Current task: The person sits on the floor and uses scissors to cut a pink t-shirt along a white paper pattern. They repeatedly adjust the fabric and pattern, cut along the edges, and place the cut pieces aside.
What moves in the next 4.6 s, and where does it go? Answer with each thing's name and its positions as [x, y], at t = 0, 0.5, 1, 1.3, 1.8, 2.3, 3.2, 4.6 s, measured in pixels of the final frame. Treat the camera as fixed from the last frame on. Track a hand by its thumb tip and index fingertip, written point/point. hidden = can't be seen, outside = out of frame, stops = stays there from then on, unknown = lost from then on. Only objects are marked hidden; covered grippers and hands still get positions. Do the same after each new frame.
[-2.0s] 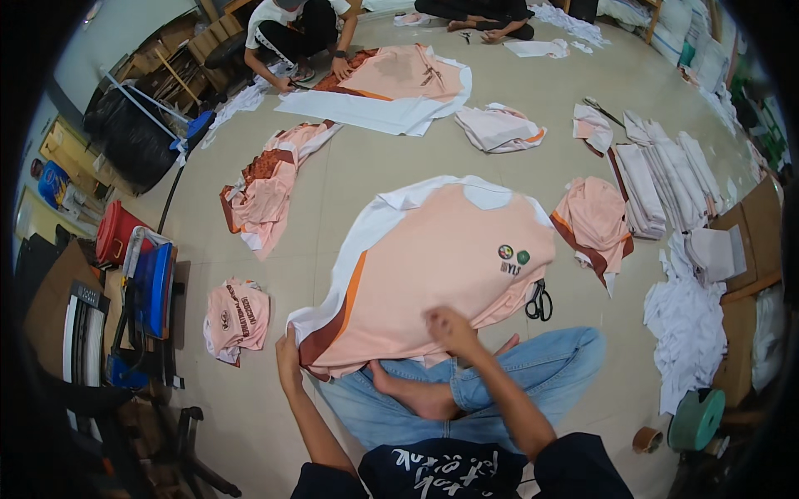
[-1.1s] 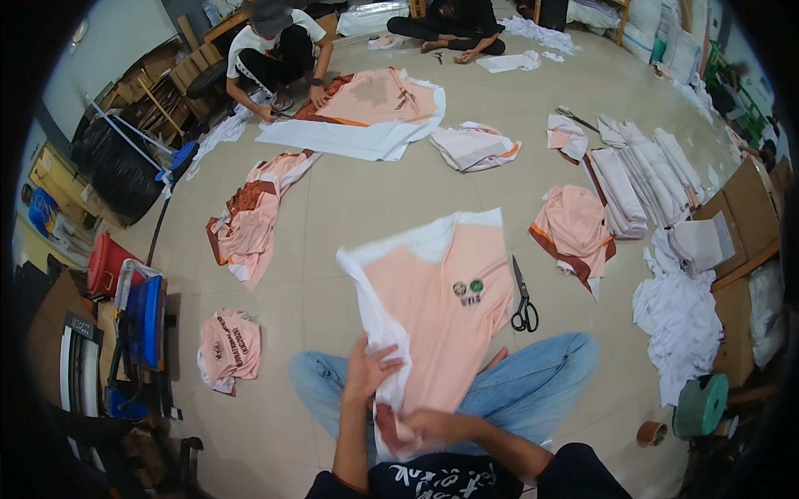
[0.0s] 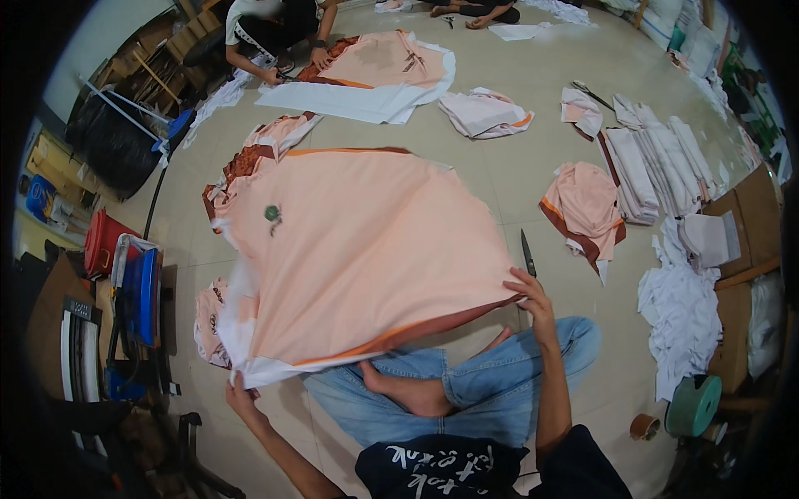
pink t-shirt panel with white border: [362, 256] [358, 272] [374, 282] [445, 353] [383, 231] [383, 268] [359, 256] [357, 260]
black scissors: [531, 268] [531, 268] [531, 268] [531, 268] [531, 268] [531, 268] [527, 263] [463, 278]
left hand: [239, 370]/[240, 371] [442, 311]/[422, 281] [496, 337]/[504, 325] [457, 463]/[500, 459] [140, 346]/[155, 312] [254, 303]/[236, 291] [433, 254]/[409, 216] [458, 277]/[437, 252]
right hand: [522, 305]/[511, 284] [505, 308]/[505, 300] [504, 326]/[504, 314] [523, 343]/[524, 333] [582, 269]/[582, 258] [428, 379]/[424, 361] [522, 300]/[534, 290] [493, 307]/[507, 312]

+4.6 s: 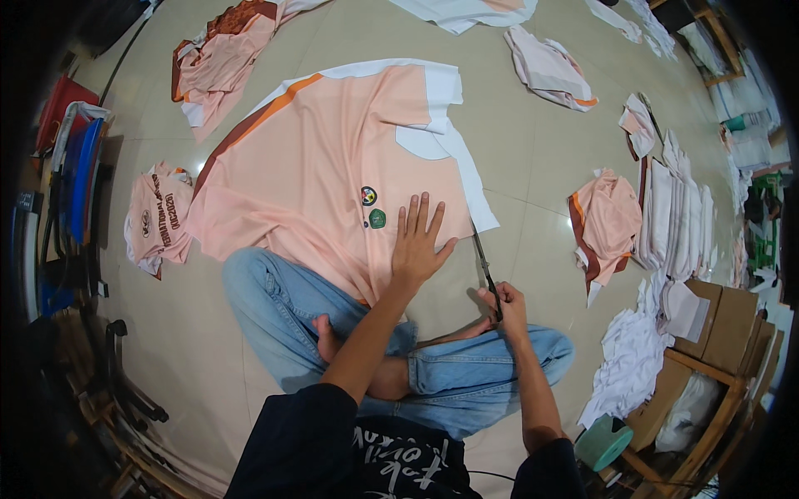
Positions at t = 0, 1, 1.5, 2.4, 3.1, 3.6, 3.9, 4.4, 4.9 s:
black scissors: [488, 277] [482, 271] [477, 259] [471, 227] [466, 206] [458, 189] [453, 180] [488, 195] [509, 244]
white fabric offcut strip: hidden hidden [445, 190] [445, 190] [445, 190] [445, 190] [445, 190] [445, 190] [514, 213]
right hand: [480, 290]/[492, 299] [475, 284]/[490, 294] [472, 275]/[489, 287] [468, 243]/[483, 259] [464, 220]/[480, 236] [453, 200]/[467, 218] [449, 186]/[462, 207] [480, 208]/[494, 225] [480, 227]/[488, 225]

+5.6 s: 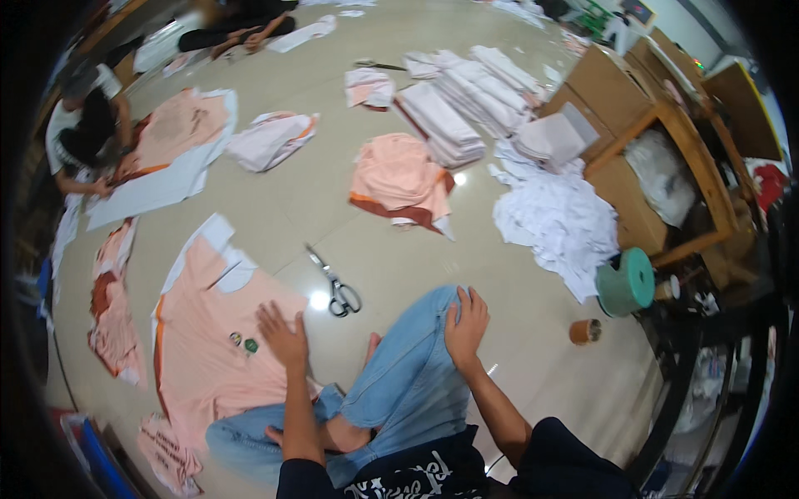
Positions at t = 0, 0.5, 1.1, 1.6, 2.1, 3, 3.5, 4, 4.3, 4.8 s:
pink t-shirt panel with white border: [218, 331] [244, 342] [234, 350] [229, 346] [212, 342] [224, 370] [224, 370] [228, 379] stops
black scissors: [333, 282] [333, 282] [333, 282] [333, 282] [333, 282] [333, 282] [332, 280] [334, 291] [346, 325] [338, 324]
left hand: [299, 316]/[272, 302] [313, 353]/[303, 337] [218, 373]/[207, 374] [192, 408]/[193, 397] [102, 431]/[97, 409] [216, 433]/[200, 433] [277, 327]/[249, 313] [328, 350]/[299, 330] [329, 338]/[328, 330] [325, 337]/[331, 331]
right hand: [462, 303]/[466, 288] [372, 316]/[373, 303] [345, 327]/[352, 317] [344, 359]/[361, 358] [323, 230]/[301, 221] [357, 324]/[357, 309] [355, 305]/[354, 288] [357, 307]/[363, 294] [365, 326]/[380, 323] [358, 329]/[373, 323]

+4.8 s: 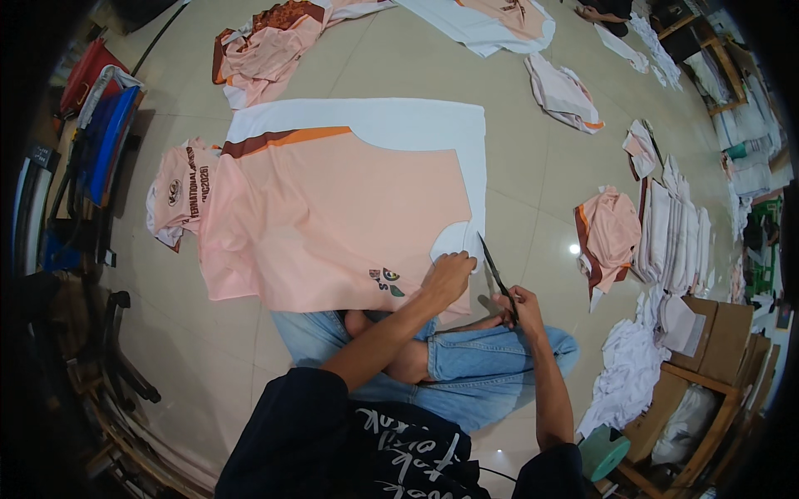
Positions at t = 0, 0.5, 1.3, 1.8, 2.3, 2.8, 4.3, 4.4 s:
pink t-shirt panel with white border: [350, 212] [351, 212] [346, 210] [343, 209] [340, 207] [334, 206] stops
black scissors: [498, 279] [491, 266] [483, 249] [479, 233] [475, 219] [467, 196] [449, 149] [449, 148]
left hand: [464, 269]/[470, 269] [467, 270]/[471, 269] [470, 271]/[470, 268] [471, 273]/[472, 270] [469, 272]/[473, 272] [470, 272]/[475, 273] [483, 286]/[478, 279] [484, 287]/[478, 279]
right hand: [495, 294]/[506, 302] [485, 280]/[497, 291] [478, 264]/[488, 276] [475, 251]/[488, 262] [473, 237]/[488, 248] [469, 219]/[484, 233] [453, 165]/[465, 181] [453, 165]/[465, 181]

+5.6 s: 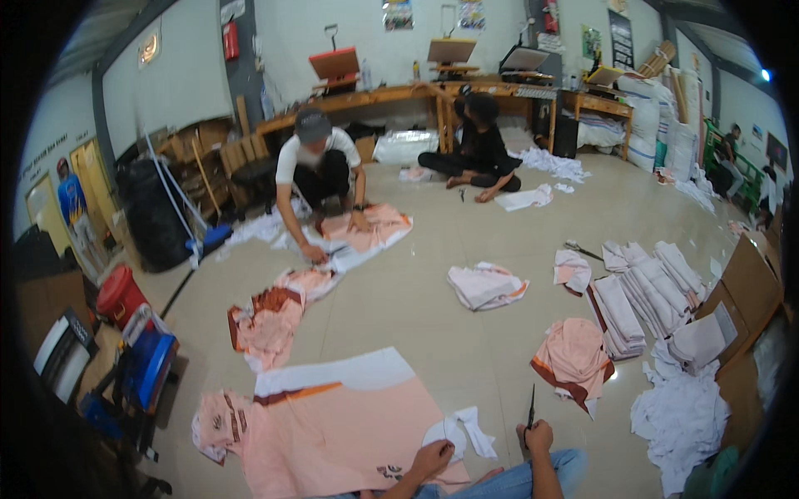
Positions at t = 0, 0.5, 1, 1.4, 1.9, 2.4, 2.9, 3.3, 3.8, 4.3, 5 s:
white fabric offcut strip: [476, 430] [459, 427] [621, 403] hidden hidden hidden hidden hidden hidden hidden hidden
left hand: [454, 448]/[452, 446] [448, 452]/[445, 449] [450, 450]/[448, 444] outside outside/[336, 498] outside outside outside outside outside outside
right hand: [518, 428]/[532, 432] [476, 442]/[477, 432] [618, 423]/[637, 406] outside outside unknown

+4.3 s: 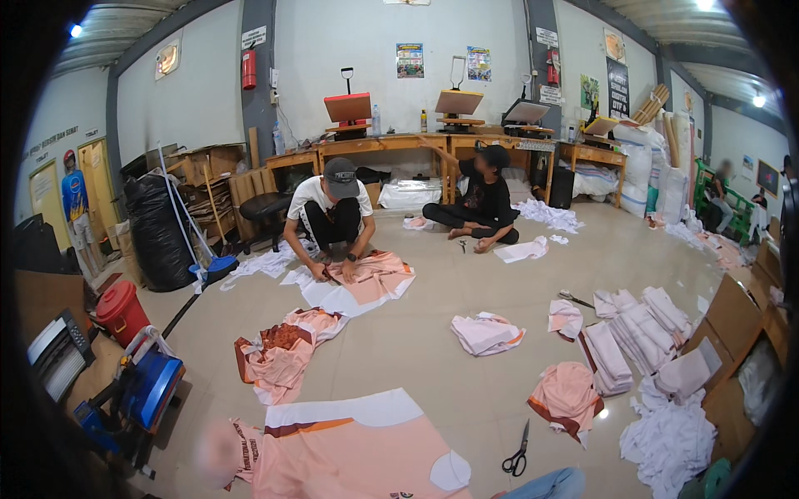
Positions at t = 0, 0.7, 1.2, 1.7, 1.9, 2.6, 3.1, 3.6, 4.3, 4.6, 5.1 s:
pink t-shirt panel with white border: [358, 452] [358, 452] [363, 458] [423, 491] [462, 491] [434, 483] [373, 452] [386, 455] [373, 464] [373, 462] [361, 448]
left hand: outside outside outside/[437, 492] [463, 495]/[469, 490] outside/[459, 498] [299, 415]/[310, 415] [189, 482]/[212, 486] outside [379, 421]/[362, 403] [398, 454]/[378, 429] [388, 451]/[366, 417]
right hand: outside outside outside outside [479, 497]/[482, 494] [540, 418]/[515, 418] [525, 392]/[493, 386] [499, 437]/[489, 442] [509, 474]/[519, 464] [517, 466]/[529, 462] [526, 449]/[519, 461]

